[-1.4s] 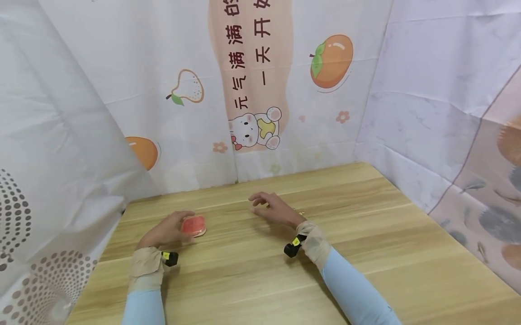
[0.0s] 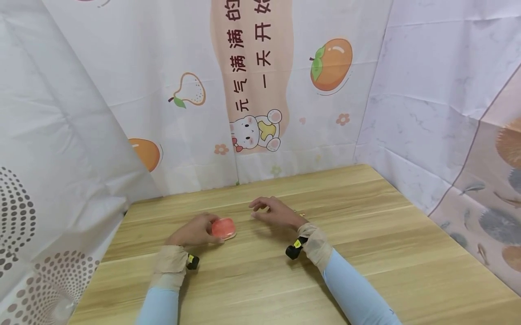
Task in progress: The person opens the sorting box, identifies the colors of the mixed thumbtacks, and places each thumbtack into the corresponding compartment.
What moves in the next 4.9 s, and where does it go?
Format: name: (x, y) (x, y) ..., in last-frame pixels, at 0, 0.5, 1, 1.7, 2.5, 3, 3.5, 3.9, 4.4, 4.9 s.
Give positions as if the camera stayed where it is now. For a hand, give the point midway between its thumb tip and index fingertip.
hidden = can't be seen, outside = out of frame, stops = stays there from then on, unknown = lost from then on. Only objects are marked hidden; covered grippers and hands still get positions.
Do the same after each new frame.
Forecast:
orange sorting box with clear hinged lid: (223, 228) (247, 233) (258, 236) stops
left hand: (226, 234) (250, 238) (261, 241) (259, 242) stops
right hand: (254, 212) (259, 212) (261, 212) (268, 239) (267, 239) (268, 238) (268, 238) (268, 235) stops

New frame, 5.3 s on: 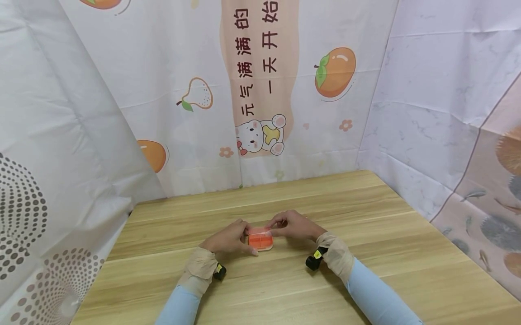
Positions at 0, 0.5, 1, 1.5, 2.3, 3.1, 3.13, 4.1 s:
right hand: (271, 233) (271, 232) (271, 229) (271, 227) (273, 223) stops

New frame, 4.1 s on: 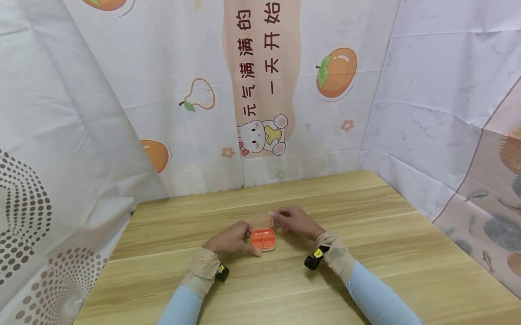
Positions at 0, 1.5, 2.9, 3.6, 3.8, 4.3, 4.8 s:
right hand: (276, 219) (293, 225) (304, 219) (303, 220) (303, 221) (303, 219) (304, 214)

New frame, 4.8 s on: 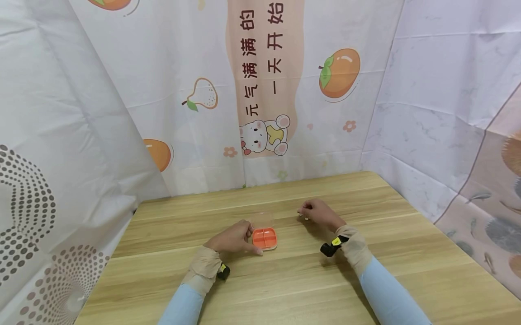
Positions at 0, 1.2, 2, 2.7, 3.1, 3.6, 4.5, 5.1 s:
black thumbtack: (299, 212) (299, 205) (293, 209) (288, 214) (287, 216) (286, 218) (282, 220) (277, 225)
right hand: (305, 214) (305, 207) (301, 212) (295, 215) (293, 216) (291, 217) (287, 220) (282, 225)

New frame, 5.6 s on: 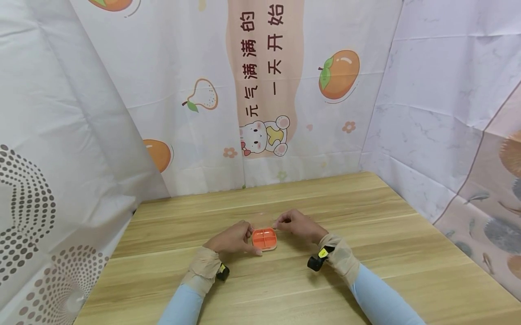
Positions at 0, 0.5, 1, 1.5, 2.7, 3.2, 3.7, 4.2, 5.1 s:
right hand: (279, 228) (277, 229) (275, 232) (273, 233) (272, 235) (272, 235) (278, 230) (283, 226) (298, 217)

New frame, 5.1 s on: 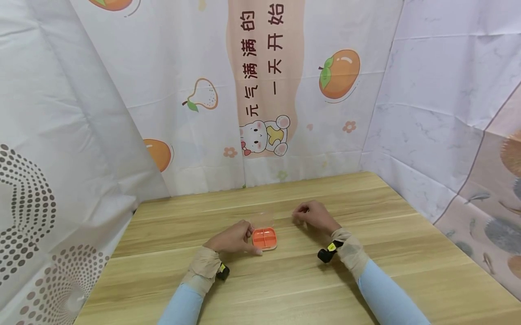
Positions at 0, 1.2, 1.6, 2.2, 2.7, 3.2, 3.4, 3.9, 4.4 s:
pink thumbtack: hidden hidden hidden hidden (311, 216) (309, 204) stops
right hand: (298, 217) (313, 216) (316, 219) (316, 219) (318, 216) (314, 207) (314, 206) (315, 204) (313, 211)

